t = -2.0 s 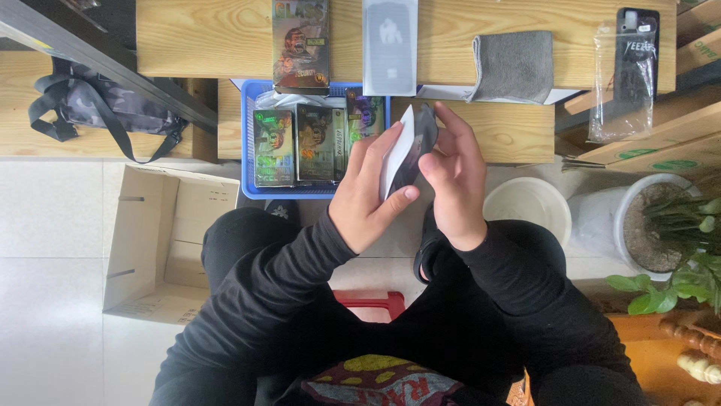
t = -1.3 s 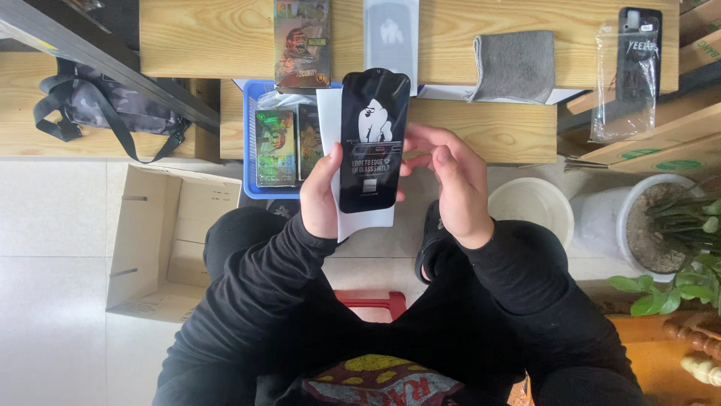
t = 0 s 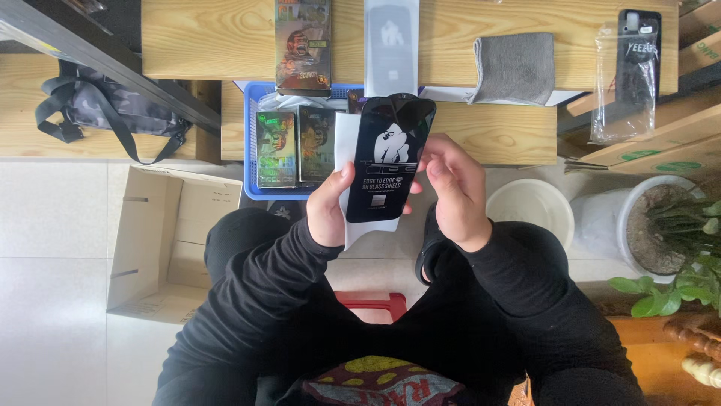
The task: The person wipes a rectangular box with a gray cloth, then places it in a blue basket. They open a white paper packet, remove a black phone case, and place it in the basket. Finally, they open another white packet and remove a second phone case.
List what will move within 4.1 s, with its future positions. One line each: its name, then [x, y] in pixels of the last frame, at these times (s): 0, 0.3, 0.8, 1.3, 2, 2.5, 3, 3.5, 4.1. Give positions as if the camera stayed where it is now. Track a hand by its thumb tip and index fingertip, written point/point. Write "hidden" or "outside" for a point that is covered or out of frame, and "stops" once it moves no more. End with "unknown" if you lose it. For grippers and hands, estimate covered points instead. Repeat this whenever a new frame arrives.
black screen protector with gorilla logo: [389, 159] [387, 157] [386, 150] [448, 151] [482, 127] [404, 142] [401, 189] [393, 192] [355, 186]
white translucent paper sleeve: [354, 178] [351, 176] [357, 170] [392, 155] [384, 157] [392, 163] [401, 189] [393, 192] [355, 183]
left hand: [354, 162]/[399, 149] [347, 155]/[402, 153] [361, 154]/[395, 147] [387, 162]/[394, 160] [359, 161]/[380, 147] [397, 170]/[386, 166] [410, 183]/[399, 180] [403, 179]/[397, 176] [322, 105]/[340, 125]
right hand: [429, 163]/[403, 160] [430, 162]/[402, 153] [427, 158]/[425, 113] [470, 133]/[482, 84] [538, 120]/[529, 86] [404, 166]/[415, 122] [413, 164]/[414, 144] [412, 164]/[412, 153] [349, 236]/[349, 242]

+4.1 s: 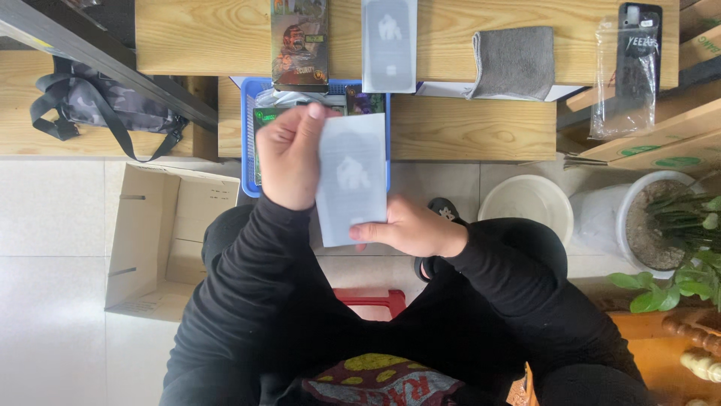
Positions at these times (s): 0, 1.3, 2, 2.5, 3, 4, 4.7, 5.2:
black screen protector with gorilla logo: [353, 183] [396, 210] [330, 153] [401, 80] [325, 27] [306, 25] stops
white translucent paper sleeve: [353, 180] [396, 207] [330, 149] [401, 78] [325, 24] [306, 23] stops
white translucent paper sleeve: [389, 43] [389, 43] [389, 43] [389, 43] [398, 42] [393, 39] [399, 48] [335, 108]
black screen protector with gorilla logo: [389, 45] [389, 45] [389, 45] [393, 45] [397, 45] [393, 43] [399, 50] [337, 113]
left hand: [319, 101]/[337, 121] [393, 160]/[385, 177] [275, 70]/[268, 119] [381, 149]/[374, 136] [306, 64]/[301, 54] [332, 78]/[290, 57] [382, 120]/[361, 86] [321, 76]/[362, 67]
right hand: [347, 233]/[347, 240] [408, 149]/[411, 167] [352, 202]/[353, 227] [404, 125]/[388, 151] [408, 90]/[399, 107] [415, 80]/[415, 88] [415, 90]/[420, 86] [380, 157]/[379, 161]

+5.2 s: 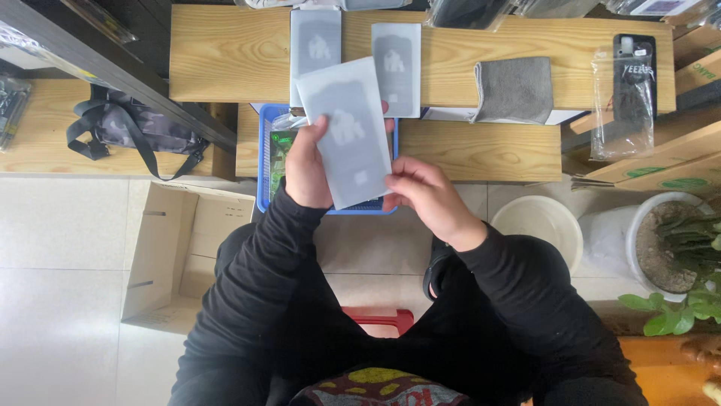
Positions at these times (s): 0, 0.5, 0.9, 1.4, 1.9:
white translucent paper sleeve: [347, 133] [359, 157] [372, 156] [372, 163] [422, 219]
black screen protector with gorilla logo: [348, 138] [359, 160] [372, 147] [371, 135] [453, 157]
left hand: [335, 105]/[371, 98] [318, 115]/[393, 120] [344, 127]/[401, 140] [377, 148]/[393, 140] [435, 217]/[452, 204]
right hand: [387, 177]/[386, 181] [361, 212]/[367, 226] [368, 204]/[367, 204] [423, 143]/[415, 140] [473, 121]/[469, 122]

